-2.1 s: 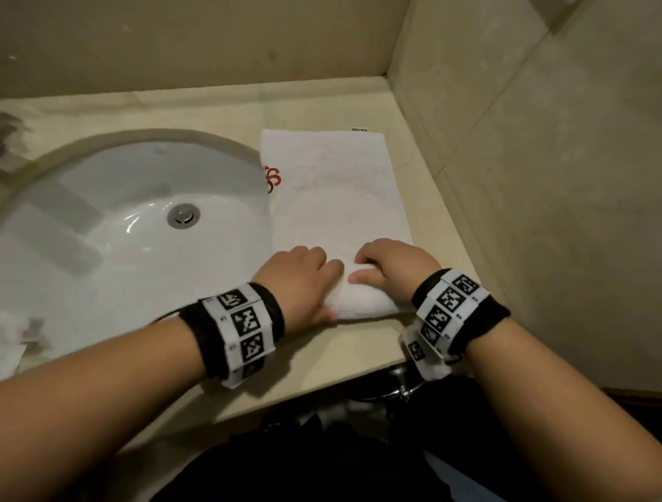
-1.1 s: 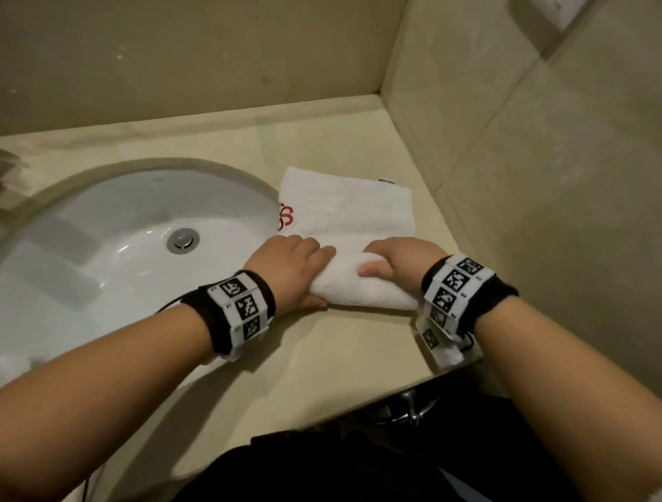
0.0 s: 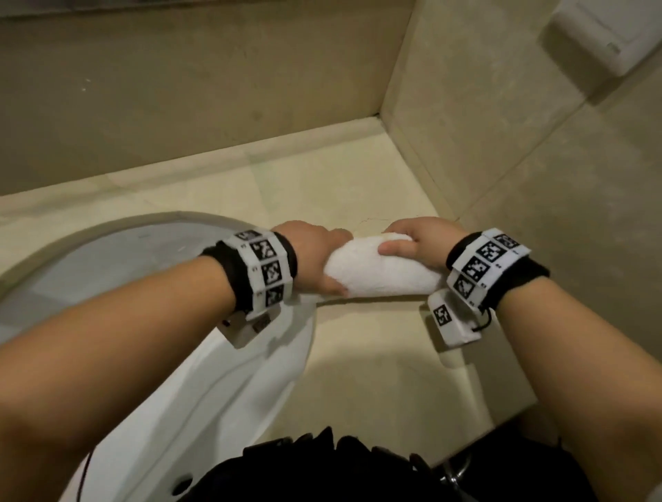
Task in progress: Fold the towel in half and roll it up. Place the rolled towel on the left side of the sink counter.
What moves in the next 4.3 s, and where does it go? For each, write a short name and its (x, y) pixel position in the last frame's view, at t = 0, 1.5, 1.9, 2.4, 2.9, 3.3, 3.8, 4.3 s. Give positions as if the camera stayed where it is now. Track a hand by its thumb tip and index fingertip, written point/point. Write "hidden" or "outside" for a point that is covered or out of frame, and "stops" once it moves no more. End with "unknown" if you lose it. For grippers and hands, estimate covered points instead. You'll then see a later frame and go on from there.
white towel with red flower logo: (374, 269) (146, 301) outside outside outside outside stops
left hand: (351, 291)/(351, 244) outside outside outside outside outside unknown
right hand: (373, 244)/(379, 243) (192, 384)/(143, 308) outside outside outside outside unknown

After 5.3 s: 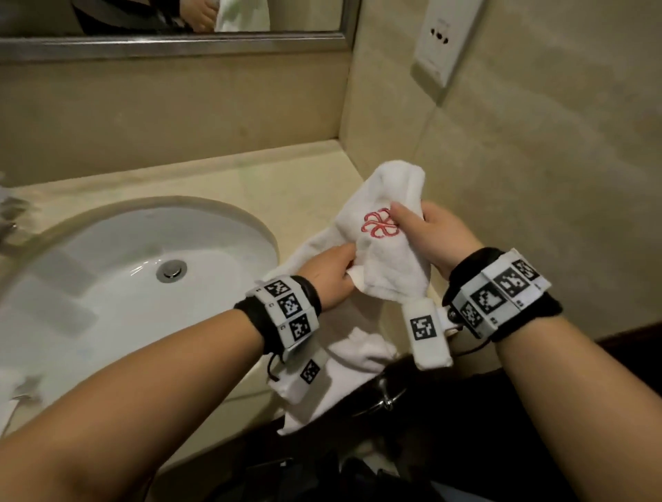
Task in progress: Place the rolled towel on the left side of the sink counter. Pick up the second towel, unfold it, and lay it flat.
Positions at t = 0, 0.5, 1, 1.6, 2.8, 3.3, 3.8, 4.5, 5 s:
white towel with red flower logo: (362, 290) (331, 298) (325, 277) (290, 212) (285, 253) (287, 260) (301, 244) (304, 264) (310, 316)
left hand: (367, 271)/(363, 260) (362, 186)/(357, 168) (175, 170)/(188, 167) (84, 34)/(88, 45) (270, 290)/(271, 291) (319, 348)/(300, 317) (341, 289)/(331, 262) (340, 334)/(332, 312) (317, 285)/(314, 277)
right hand: (388, 202)/(383, 217) (376, 234)/(373, 221) (429, 219)/(424, 210) (420, 7)/outside (304, 274)/(307, 274) (332, 296)/(340, 302) (375, 259)/(362, 247) (436, 231)/(407, 221) (439, 224)/(438, 219)

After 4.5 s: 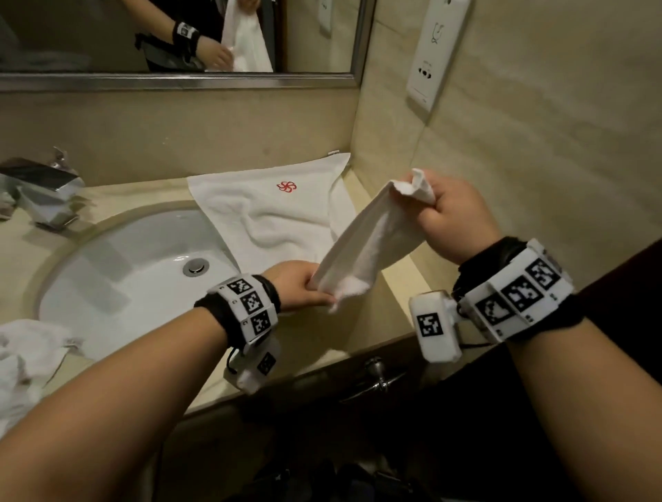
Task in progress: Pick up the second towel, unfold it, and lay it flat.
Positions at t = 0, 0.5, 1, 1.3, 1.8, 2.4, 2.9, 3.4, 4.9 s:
white towel with red flower logo: (310, 238) (312, 271) (307, 250) (291, 290) (293, 312) (293, 292) (301, 292) (291, 269) (303, 286)
left hand: (338, 301)/(332, 287) (318, 244)/(316, 236) (285, 242)/(261, 257) (228, 363)/(226, 354) (214, 379)/(211, 368) (210, 391)/(207, 388) (198, 275)/(192, 273) (195, 214)/(193, 216) (208, 379)/(210, 374)
right hand: (410, 202)/(389, 198) (411, 194)/(408, 188) (449, 186)/(449, 182) (448, 319)/(454, 323) (415, 356)/(427, 360) (406, 292)/(412, 291) (369, 236)/(371, 232) (359, 200)/(358, 203) (415, 301)/(416, 305)

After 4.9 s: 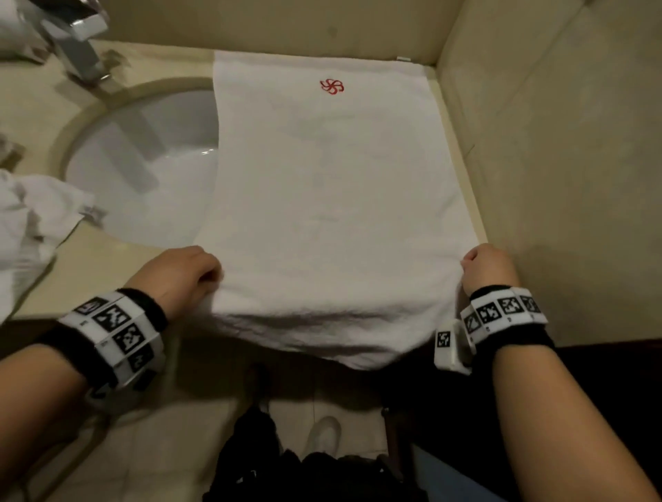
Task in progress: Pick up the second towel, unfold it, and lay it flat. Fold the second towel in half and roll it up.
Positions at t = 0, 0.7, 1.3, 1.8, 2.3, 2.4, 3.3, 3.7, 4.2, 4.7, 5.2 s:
white towel with red flower logo: (336, 212) (316, 193) (313, 189) (307, 202) (324, 196) (333, 194) (364, 179) (351, 158) (378, 147) (388, 163) (378, 160)
left hand: (212, 285)/(214, 280) (224, 267)/(236, 260) (251, 254)/(266, 244) (245, 238)/(246, 236) (269, 196)/(279, 203) (281, 184)/(294, 194) (351, 141)/(364, 144) (260, 75)/(277, 81) outside (356, 73)/(341, 73) (325, 76)/(322, 71)
right hand: (467, 264)/(465, 268) (216, 289)/(226, 296) (280, 308)/(284, 285) (330, 328)/(330, 350) (392, 363)/(372, 368) (408, 364)/(389, 361) (380, 171)/(387, 163) (348, 133)/(355, 133) (425, 57)/(426, 80) (433, 107)/(440, 114) (424, 93)/(430, 102)

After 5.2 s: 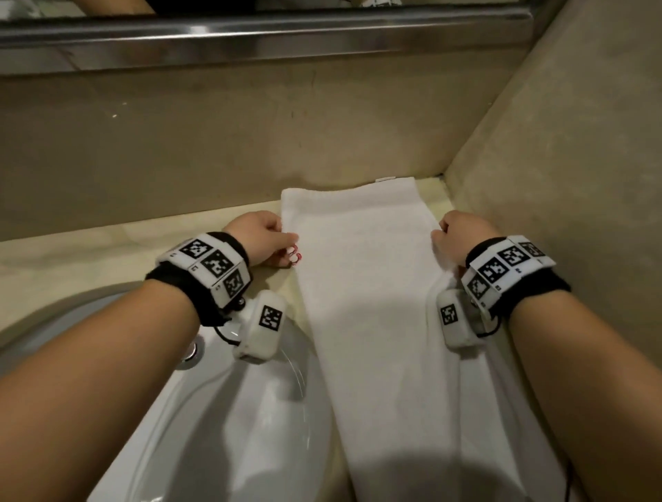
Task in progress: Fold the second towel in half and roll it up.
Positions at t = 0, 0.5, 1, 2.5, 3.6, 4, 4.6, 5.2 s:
white towel with red flower logo: (393, 347) (386, 342) (387, 344) (411, 389) (398, 444) (422, 466) outside outside
left hand: (296, 238)/(291, 238) (292, 204)/(284, 209) (306, 239)/(294, 235) (362, 368)/(356, 366) (347, 469)/(350, 463) outside outside outside
right hand: (438, 230)/(446, 233) (436, 204)/(445, 212) (435, 220)/(447, 229) (507, 340)/(484, 336) (471, 467)/(477, 479) outside outside outside

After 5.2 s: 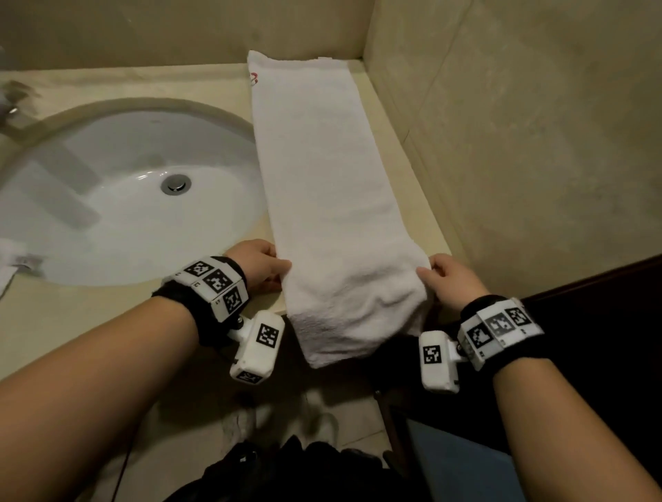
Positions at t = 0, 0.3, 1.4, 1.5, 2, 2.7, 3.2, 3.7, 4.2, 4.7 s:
white towel with red flower logo: (331, 207) (333, 209) (323, 210) (323, 210) (317, 176) (317, 180) (313, 122) (318, 139) (326, 148) (331, 173)
left hand: (292, 266)/(282, 264) (290, 267)/(281, 264) (262, 229)/(257, 224) (256, 199)/(252, 193) (269, 109)/(266, 82) (256, 103)/(259, 106) (244, 22)/(241, 21) (255, 57)/(249, 57) (250, 76)/(247, 71) (313, 286)/(329, 273)
right hand: (414, 267)/(421, 276) (417, 275)/(419, 278) (397, 222)/(402, 230) (372, 193)/(373, 197) (326, 101)/(329, 86) (344, 120)/(343, 111) (341, 21)/(344, 15) (338, 49)/(343, 48) (356, 51)/(356, 46) (367, 258)/(362, 252)

